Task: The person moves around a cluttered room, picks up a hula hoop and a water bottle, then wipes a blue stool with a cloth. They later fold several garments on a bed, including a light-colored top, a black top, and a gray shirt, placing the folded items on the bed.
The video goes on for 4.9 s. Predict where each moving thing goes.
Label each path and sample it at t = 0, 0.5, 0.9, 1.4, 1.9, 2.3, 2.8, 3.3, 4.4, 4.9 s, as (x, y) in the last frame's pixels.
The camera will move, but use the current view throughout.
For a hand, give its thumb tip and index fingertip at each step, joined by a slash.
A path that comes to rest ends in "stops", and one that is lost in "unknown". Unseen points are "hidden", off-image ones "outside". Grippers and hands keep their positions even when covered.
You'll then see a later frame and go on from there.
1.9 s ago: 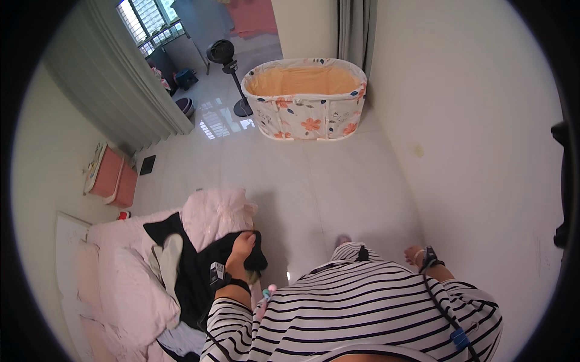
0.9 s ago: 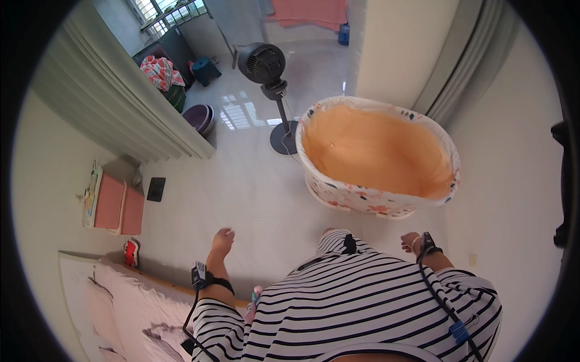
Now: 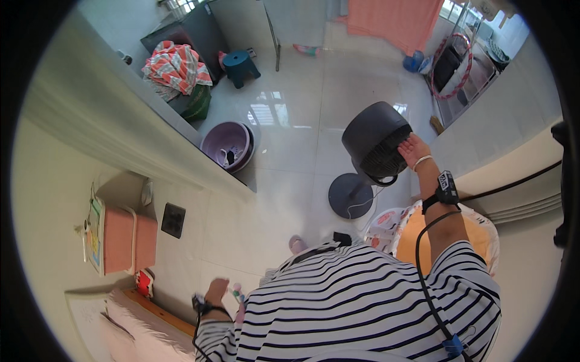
black pedestal fan: (377, 142) (362, 102) (292, 56) (242, 54) (197, 74) (184, 75) (190, 69) stops
floral folding bathtub with orange lining: (426, 240) (426, 240) (426, 240) (426, 240) (426, 240) (426, 240) (426, 240) (426, 240) (422, 256) (390, 279)
left hand: (227, 284)/(228, 284) (249, 158)/(247, 158) (235, 151)/(233, 156) (214, 140)/(216, 143) (237, 163)/(237, 168) (229, 138)/(228, 144) (206, 123)/(206, 126) (267, 92)/(267, 94) (295, 132)/(296, 131) (318, 135)/(318, 137)
right hand: (412, 131)/(405, 136) (394, 88)/(387, 94) (314, 38)/(310, 45) (230, 35)/(240, 39) (180, 66)/(186, 65) (178, 70)/(173, 68) (327, 73)/(329, 78) (319, 215)/(319, 219) (407, 279)/(400, 280) (492, 251)/(484, 264)

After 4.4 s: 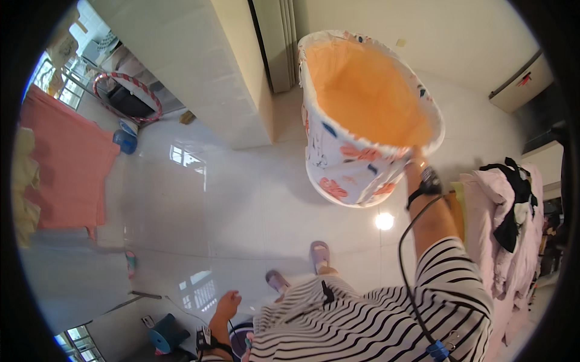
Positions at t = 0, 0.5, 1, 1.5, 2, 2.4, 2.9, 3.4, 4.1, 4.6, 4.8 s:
floral folding bathtub with orange lining: (366, 116) (396, 179) (334, 232) (209, 276) (120, 331) (103, 319) (98, 329) (101, 324) (96, 315) (104, 315) (104, 315)
left hand: (239, 298)/(236, 293) (237, 269)/(236, 265) (287, 296)/(284, 287) (236, 336)/(235, 313) (135, 340)/(129, 337) (118, 344)/(114, 342) (116, 357)/(112, 353) (121, 361)/(119, 357) outside/(117, 361) outside outside
right hand: (410, 145)/(407, 152) (457, 61)/(459, 73) (431, 119)/(430, 129) (86, 346)/(103, 339) unknown

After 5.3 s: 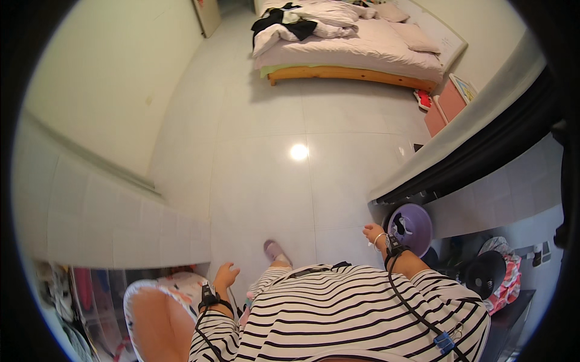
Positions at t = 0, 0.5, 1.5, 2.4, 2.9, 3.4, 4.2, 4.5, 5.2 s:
pink duvet: (322, 18) (322, 18) (322, 18) (354, 26) (350, 34) stops
light gray apron with brown trim: (290, 17) (290, 17) (290, 17) (299, 13) (300, 15) outside (342, 3) (353, 26) (412, 62)
left hand: (238, 270)/(231, 264) (246, 155)/(243, 153) (246, 70)/(241, 73) (285, 29)/(278, 28) (285, 28)/(282, 30) (281, 10)/(286, 13) (346, 7)/(350, 14) (376, 24)/(381, 34) (430, 64)/(431, 74)
right hand: (363, 231)/(365, 227) (388, 212)/(391, 212) (320, 48)/(324, 48) (375, 14)/(375, 17) (340, 37)/(339, 39) (324, 15)/(322, 16) (348, 2)/(346, 5) (356, 21)/(360, 27) (418, 68)/(420, 72)

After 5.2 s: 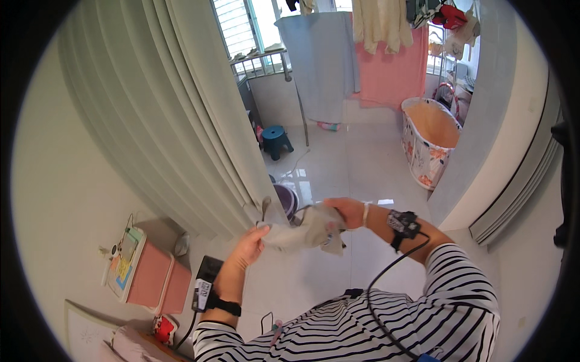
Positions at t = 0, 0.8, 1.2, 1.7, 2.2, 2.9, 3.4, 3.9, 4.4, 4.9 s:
light gray apron with brown trim: (304, 229) (228, 329) hidden hidden hidden hidden hidden hidden hidden outside
left hand: (262, 225)/(268, 222) outside/(208, 353) unknown
right hand: (322, 198)/(309, 207) (199, 281)/(199, 296) outside unknown

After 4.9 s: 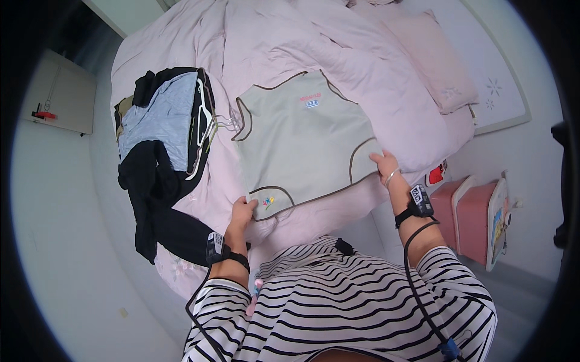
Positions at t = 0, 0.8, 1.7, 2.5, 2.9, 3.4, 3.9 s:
light gray apron with brown trim: (304, 145) (260, 159) (238, 95) (275, 143) (328, 70) (317, 96) (317, 96)
black pants: (159, 204) (159, 204) (159, 204) (159, 204) (159, 204) (158, 206) (158, 361)
left hand: (255, 200)/(254, 200) (238, 184)/(247, 186) (203, 106)/(208, 102) (267, 156)/(261, 155) (300, 83)/(286, 78) (164, 201)/(163, 201) (115, 325)/(100, 311)
right hand: (368, 155)/(367, 149) (303, 164)/(316, 154) (281, 71)/(276, 76) (301, 137)/(304, 136) (371, 73)/(370, 73) (350, 154)/(351, 153) (138, 343)/(74, 316)

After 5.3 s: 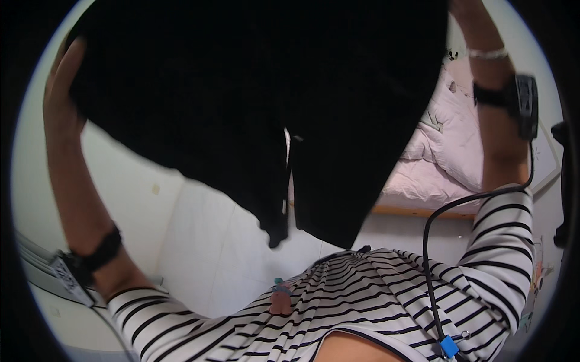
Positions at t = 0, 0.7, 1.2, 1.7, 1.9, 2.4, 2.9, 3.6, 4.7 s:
black pants: (272, 91) (259, 89) (257, 93) (285, 96) (327, 88) (341, 191) (340, 137) (367, 89) (377, 126)
left hand: (91, 51)/(115, 28) (214, 2)/(221, 5) (206, 37)/(214, 40) (191, 36)/(210, 28) (273, 115)/(286, 108) (341, 157)/(349, 158) (290, 110)/(312, 109) (333, 36)/(331, 27) (360, 129)/(353, 133)
right hand: outside (219, 14)/outside outside outside outside (380, 156)/(369, 181) (375, 102)/(368, 103) (405, 43)/(397, 30) (397, 133)/(399, 137)

